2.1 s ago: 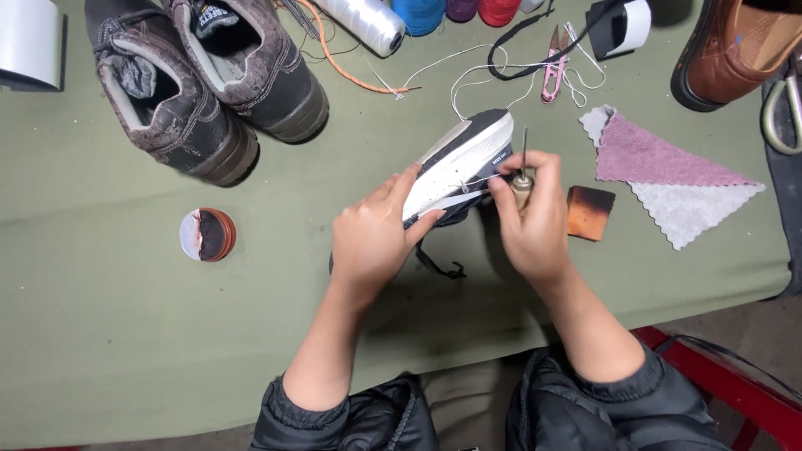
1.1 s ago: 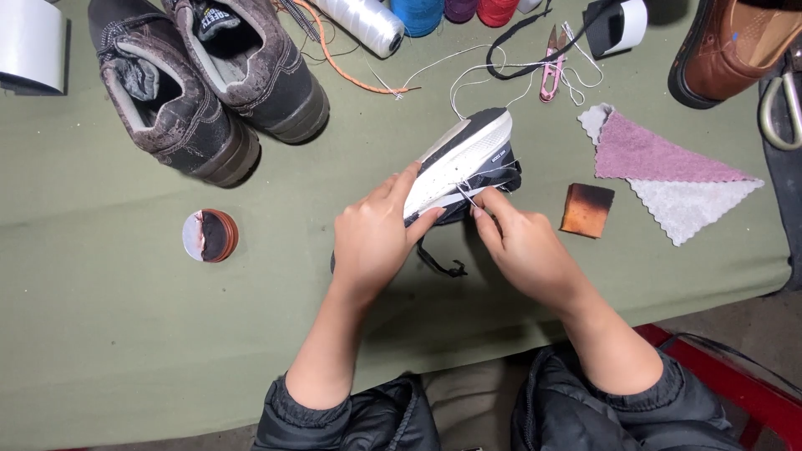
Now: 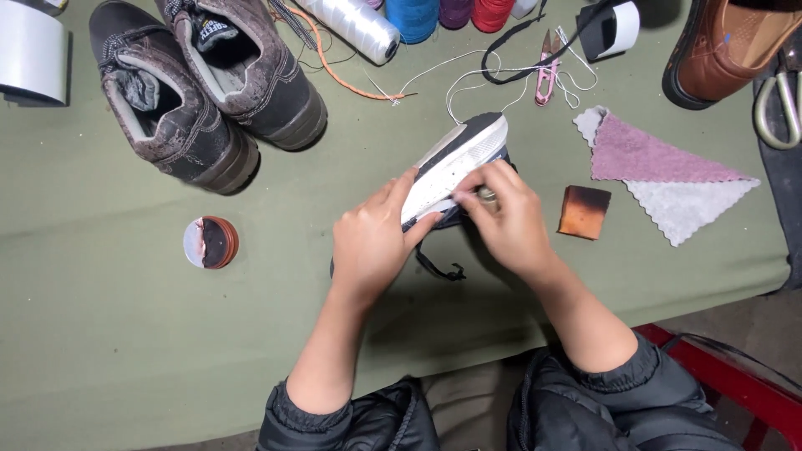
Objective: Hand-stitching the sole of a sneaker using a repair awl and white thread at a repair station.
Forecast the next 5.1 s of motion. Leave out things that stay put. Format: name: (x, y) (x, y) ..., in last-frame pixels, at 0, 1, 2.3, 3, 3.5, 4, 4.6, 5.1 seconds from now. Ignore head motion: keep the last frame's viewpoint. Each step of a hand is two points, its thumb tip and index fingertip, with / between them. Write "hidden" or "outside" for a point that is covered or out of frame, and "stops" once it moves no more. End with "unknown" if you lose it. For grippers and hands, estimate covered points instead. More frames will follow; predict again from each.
black sneaker with white sole: (449, 175) (451, 177) (452, 178) (454, 180) (454, 176) (463, 168) (462, 173) (457, 178)
wooden-handled stitching awl: (485, 193) (469, 221) (460, 210) (454, 214) (517, 224) (442, 198) (464, 201) (471, 226)
loose white thread: (465, 85) (466, 87) (464, 88) (467, 89) (469, 85) (481, 83) (486, 83) (474, 84)
right hand: (460, 191)/(461, 188) (476, 231)/(454, 230) (463, 219)/(456, 217) (455, 220)/(457, 226) (493, 210)/(491, 211) (430, 211)/(435, 198) (449, 197)/(454, 194) (478, 232)/(459, 214)

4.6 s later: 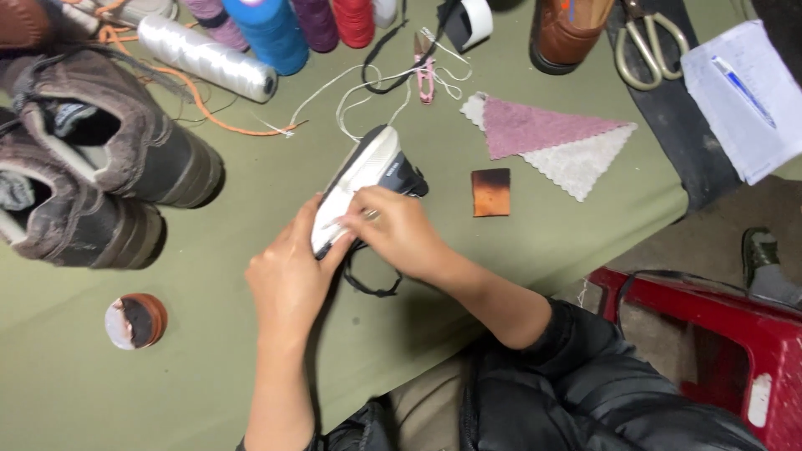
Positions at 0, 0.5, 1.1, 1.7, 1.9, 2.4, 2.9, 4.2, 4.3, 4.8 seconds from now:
wooden-handled stitching awl: (370, 214) (381, 236) (377, 234) (366, 234) (380, 243) (496, 178) (367, 231) (363, 235) (364, 241) (348, 247)
loose white thread: (353, 100) (342, 104) (342, 106) (344, 105) (341, 106) (332, 110) (335, 108) (340, 107) (340, 108) (333, 105)
right hand: (353, 215)/(358, 210) (389, 240)/(369, 227) (381, 245)/(368, 235) (375, 240)/(373, 241) (373, 244)/(372, 247) (492, 178)/(487, 175) (379, 229)/(376, 246) (369, 239)/(364, 248) (368, 245)/(360, 248) (353, 254)/(352, 264)

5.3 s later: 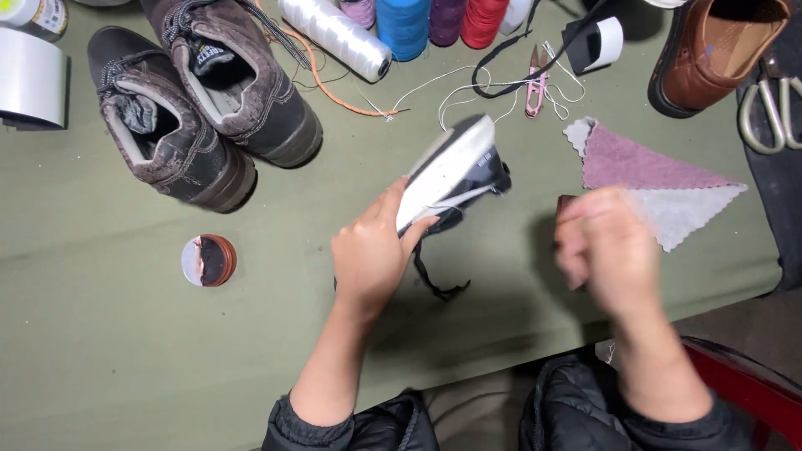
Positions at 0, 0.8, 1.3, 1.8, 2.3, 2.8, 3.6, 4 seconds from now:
wooden-handled stitching awl: (436, 238) (444, 233) (444, 231) (444, 231) (443, 230) (443, 231) (448, 228) (643, 229)
right hand: (591, 204)/(570, 221) (453, 236)/(447, 262) (455, 235)/(451, 258) (454, 235)/(452, 258) (453, 234)/(449, 254) (454, 237)/(452, 258) (464, 233)/(448, 249) (665, 232)/(621, 237)

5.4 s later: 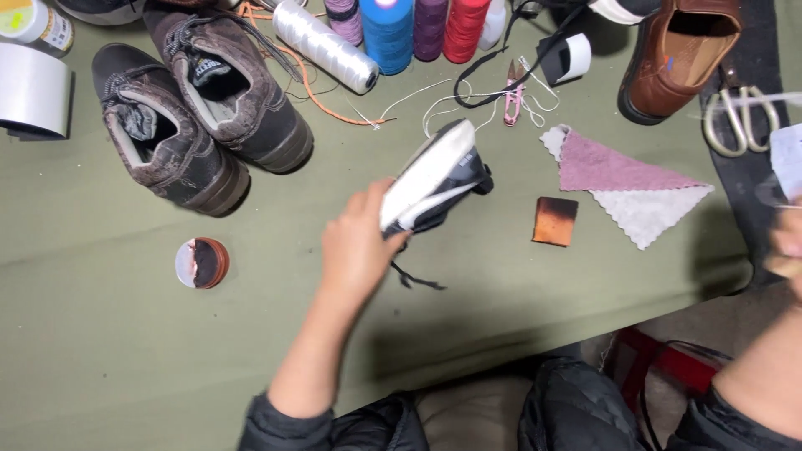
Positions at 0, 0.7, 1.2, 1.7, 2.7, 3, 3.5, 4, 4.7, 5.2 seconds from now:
black sneaker with white sole: (424, 190) (363, 265) (371, 206) (368, 194) (360, 195) (363, 196) (361, 193) (363, 170) (368, 156) (368, 156)
black sneaker with white sole: (623, 9) (623, 9) (623, 9) (623, 9) (623, 9) (623, 9) (623, 9) outside (625, 39) (630, 87)
wooden-handled stitching awl: (787, 238) (473, 133) (558, 19) hidden hidden (472, 4) (481, 85) (673, 57) (718, 48) (608, 253)
loose white thread: (441, 110) (447, 125) (455, 89) (469, 26) (424, 75) (413, 87) (417, 92) (427, 79) stops
left hand: (406, 237)/(392, 187) (344, 277)/(352, 240) (357, 207)/(372, 171) (356, 186)/(357, 156) (392, 222)/(371, 174) (384, 224)/(371, 175) (376, 221)/(372, 175) (356, 199)/(367, 148) (378, 164)/(335, 118) (283, 122)/(180, 100)
right hand: outside (460, 147)/(466, 146) outside outside/(458, 0) (460, 16)/(478, 10) (460, 44)/(465, 37) (463, 89)/(465, 79) outside/(663, 5) outside/(771, 2) (618, 196)/(613, 191)

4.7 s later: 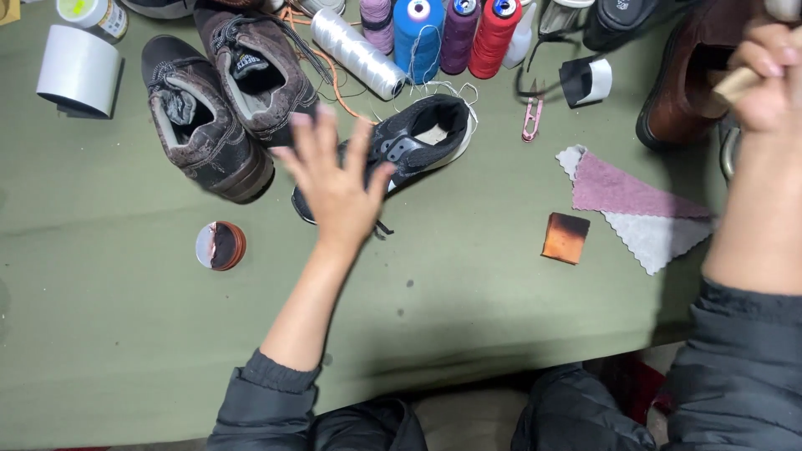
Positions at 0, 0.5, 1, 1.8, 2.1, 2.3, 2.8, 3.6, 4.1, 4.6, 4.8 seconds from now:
black sneaker with white sole: (646, 65) (648, 112) (439, 267) (442, 298) (444, 293) (454, 294) (448, 151) (383, 226) (469, 247) (457, 250) (453, 249)
wooden-handled stitching awl: (739, 83) (613, 271) (551, 323) (570, 304) (554, 297) (570, 298) (517, 307) (650, 199) (599, 97) (613, 64) (630, 50)
orange and black sponge: (565, 237) (565, 237) (565, 237) (565, 237) (565, 237) (565, 237) (565, 237) (626, 159) (568, 104) stops
small curled black and white patch sheet: (585, 81) (585, 81) (585, 81) (585, 81) (585, 81) (585, 81) (585, 81) (585, 81) (585, 81) (583, 58) (595, 31)
left hand: (396, 165)/(360, 117) (311, 117)/(219, 88) (163, 36)/(98, 5) outside outside (200, 27)/outside (468, 267)/(416, 213) (354, 305)/(345, 248) (427, 291)/(431, 251) (418, 283)/(430, 254) (415, 284)/(429, 256)
right hand: outside/(795, 42) (628, 217)/(623, 211) (527, 295)/(517, 281) (548, 301)/(531, 280) (524, 303)/(519, 274) (537, 302)/(530, 276) (504, 273)/(513, 244) (634, 181)/(630, 171) (567, 107)/(590, 83) (600, 67)/(617, 52) (626, 41)/(628, 35)

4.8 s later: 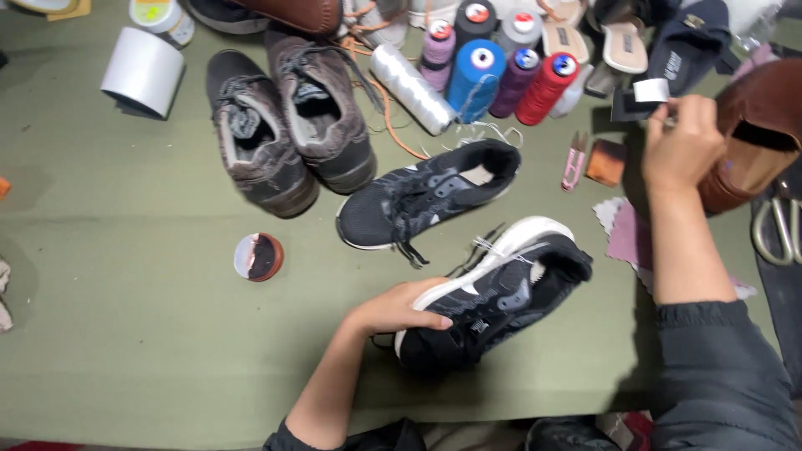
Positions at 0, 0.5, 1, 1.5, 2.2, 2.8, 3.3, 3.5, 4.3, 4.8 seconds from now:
black sneaker with white sole: (491, 294) (489, 298) (462, 311) (490, 289) (509, 273) (504, 258) (530, 277) (509, 256) stops
wooden-handled stitching awl: (669, 119) (401, 65) (232, 58) (589, 208) (593, 299) (644, 316) (654, 298) (653, 301) (535, 275) (542, 286)
small curled black and white patch sheet: (640, 100) (346, 78) (190, 84) stops
left hand: (447, 322)/(459, 294) (438, 322)/(454, 297) (435, 321)/(453, 296) (454, 316)/(459, 276) (458, 302)/(469, 258) (450, 276)/(448, 236) (468, 279)/(472, 249) (453, 275)/(450, 240) (508, 269)/(471, 248) (508, 268)/(473, 249)
right hand: (666, 110)/(669, 105) (379, 70)/(382, 63) (243, 67)/(214, 33) (545, 215)/(550, 189) (556, 282)/(572, 262) (613, 307)/(608, 305) (649, 285)/(645, 253) (657, 283)/(655, 257) (544, 285)/(530, 272) (550, 292)/(533, 272)

